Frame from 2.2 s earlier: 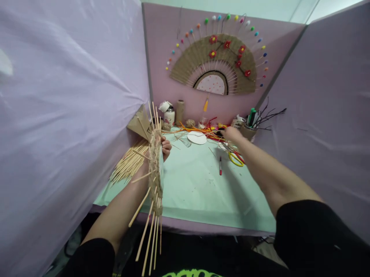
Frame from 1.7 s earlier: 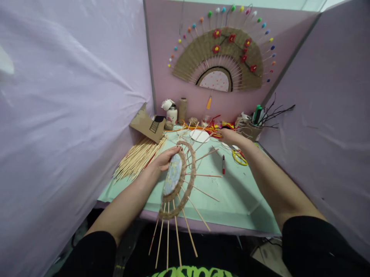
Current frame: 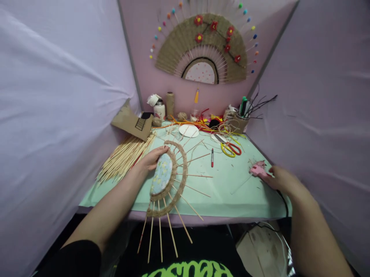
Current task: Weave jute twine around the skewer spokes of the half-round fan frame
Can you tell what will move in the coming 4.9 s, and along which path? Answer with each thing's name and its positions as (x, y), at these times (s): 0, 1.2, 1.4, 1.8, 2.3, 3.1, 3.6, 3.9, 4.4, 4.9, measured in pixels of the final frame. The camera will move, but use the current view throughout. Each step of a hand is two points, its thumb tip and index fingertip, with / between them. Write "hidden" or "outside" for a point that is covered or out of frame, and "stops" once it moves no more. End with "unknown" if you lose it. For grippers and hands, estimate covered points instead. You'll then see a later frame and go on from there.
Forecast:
half-round skewer fan frame: (170, 177) (174, 182) (174, 181) (174, 180) (175, 181) (176, 180) (178, 176) (178, 179) stops
jute twine strand: hidden (183, 149) (190, 144) (193, 138) (191, 129) (170, 142) (175, 138) (179, 137) (184, 136) (184, 134)
pink hot glue gun: (261, 172) (253, 163) stops
left hand: (169, 149)/(170, 149) (174, 149)/(175, 151) (173, 147)/(175, 150) (174, 149)/(176, 151) (174, 149)/(177, 152) (170, 145)/(179, 150) (172, 139)/(181, 141) (173, 143)/(181, 144) stops
right hand: (258, 172)/(266, 175) (183, 155)/(182, 152) (192, 143)/(190, 140) (197, 134)/(196, 132) (197, 122)/(197, 119) (174, 139)/(169, 139) (178, 138)/(176, 135) (183, 136)/(182, 133) (188, 132)/(186, 133) (184, 133)/(185, 132)

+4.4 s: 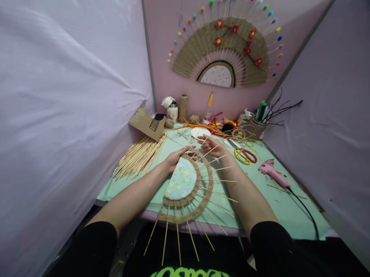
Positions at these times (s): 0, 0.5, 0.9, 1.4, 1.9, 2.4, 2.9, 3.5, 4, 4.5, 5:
jute twine strand: (198, 140) (198, 138) (194, 132) (192, 146) (196, 146) (195, 148) (194, 150) (194, 149) (199, 146) (199, 134) (203, 144)
left hand: (189, 147)/(195, 146) (188, 147)/(196, 147) (188, 147)/(197, 148) (187, 145)/(196, 150) (184, 143)/(191, 149) (187, 144)/(188, 152) (188, 146)/(188, 153) (184, 144)/(184, 147) (184, 144)/(187, 147) stops
right hand: (202, 136)/(200, 137) (198, 137)/(199, 136) (195, 128)/(196, 127) (182, 148)/(182, 150) (195, 148)/(197, 149) (195, 148)/(199, 151) (195, 152)/(198, 152) (194, 152)/(196, 152) (199, 145)/(204, 147) (201, 130)/(201, 127) (204, 144)/(204, 143)

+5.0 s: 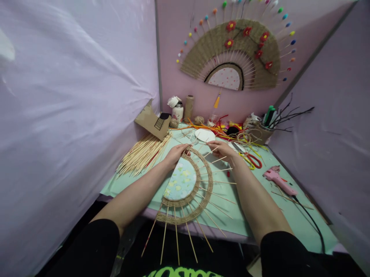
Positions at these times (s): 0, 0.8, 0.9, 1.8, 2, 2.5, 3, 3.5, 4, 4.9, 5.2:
half-round skewer fan frame: (189, 184) (184, 185) (184, 185) (184, 184) (182, 184) (183, 183) (184, 181) (182, 173) (181, 171) (179, 164) (179, 161)
jute twine strand: (208, 145) (204, 156) (204, 155) (216, 144) (213, 147) (204, 162) (207, 159) (207, 156) (213, 145) (201, 153) (203, 151)
left hand: (189, 144)/(193, 146) (188, 144)/(192, 145) (187, 143)/(192, 145) (186, 144)/(190, 144) (182, 142)/(186, 141) (184, 145)/(189, 141) (185, 157)/(192, 152) (182, 150)/(184, 148) (181, 149)/(183, 148) (173, 143)/(177, 142) (172, 142)/(176, 140)
right hand: (208, 145)/(208, 144) (204, 158)/(203, 159) (205, 156)/(205, 157) (218, 140)/(219, 143) (215, 144)/(214, 148) (206, 165)/(203, 165) (211, 162)/(207, 162) (212, 156)/(207, 156) (215, 144)/(215, 146) (213, 140)/(201, 154) (213, 140)/(204, 151)

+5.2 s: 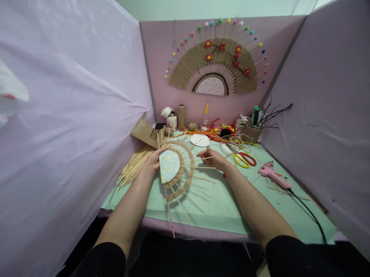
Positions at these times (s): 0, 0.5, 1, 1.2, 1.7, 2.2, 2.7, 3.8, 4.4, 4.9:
half-round skewer fan frame: (176, 168) (177, 166) (176, 162) (176, 162) (179, 163) (180, 164) (186, 160) (179, 144) stops
jute twine strand: (198, 155) (213, 142) (207, 149) (202, 152) (201, 158) (199, 152) (206, 148) (218, 141) (217, 141) (205, 154)
left hand: (168, 150)/(172, 148) (167, 149)/(170, 148) (166, 147)/(169, 145) (165, 146)/(168, 144) (169, 149)/(172, 147) (170, 149)/(173, 147) (173, 149)/(177, 146) (174, 143)/(175, 139) stops
right hand: (205, 144)/(198, 156) (214, 140)/(211, 146) (215, 139)/(207, 149) (210, 143)/(202, 152) (202, 153)/(202, 163) (200, 152)/(197, 153) (205, 146)/(204, 149) (219, 139)/(218, 143) (225, 135)/(218, 143) (207, 155)/(203, 157)

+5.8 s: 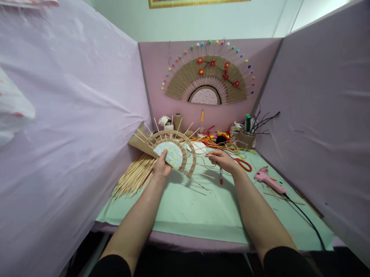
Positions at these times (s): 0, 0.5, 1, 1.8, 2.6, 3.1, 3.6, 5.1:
half-round skewer fan frame: (173, 150) (168, 146) (180, 143) (185, 147) (174, 142) (171, 142) (168, 143) (184, 147)
jute twine strand: (208, 155) (214, 156) (212, 163) (209, 171) (223, 155) (216, 161) (198, 164) (210, 173)
left hand: (167, 149)/(168, 146) (164, 148)/(160, 143) (175, 144)/(174, 139) (188, 154)/(184, 145) (186, 153)/(179, 144) (182, 151)/(176, 143) (183, 150)/(178, 143) (195, 159)/(196, 156)
right hand: (208, 156)/(206, 156) (215, 153)/(216, 157) (214, 162)/(212, 165) (211, 161)/(207, 158) (226, 151)/(225, 153) (228, 149)/(217, 154) (201, 165)/(196, 165) (206, 166)/(201, 166)

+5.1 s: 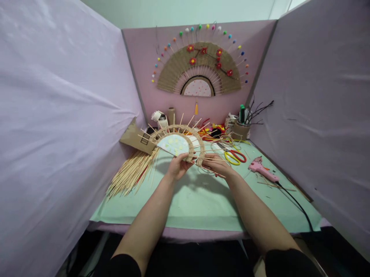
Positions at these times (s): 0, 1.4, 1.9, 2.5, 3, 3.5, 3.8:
half-round skewer fan frame: (177, 142) (173, 143) (179, 142) (185, 144) (178, 142) (184, 144) (188, 145)
jute twine strand: (203, 166) (223, 149) (218, 154) (217, 152) (227, 148) (225, 149) (216, 153)
left hand: (188, 154)/(190, 150) (189, 161)/(195, 156) (191, 169)/(200, 156) (190, 172)/(201, 161) (187, 166)/(195, 155) (188, 172)/(199, 161) (191, 175)/(201, 166)
right hand: (199, 160)/(195, 160) (229, 144)/(230, 142) (218, 147)/(219, 145) (220, 145)/(221, 144) (231, 140)/(233, 139) (227, 143)/(229, 141) (214, 148)/(215, 147)

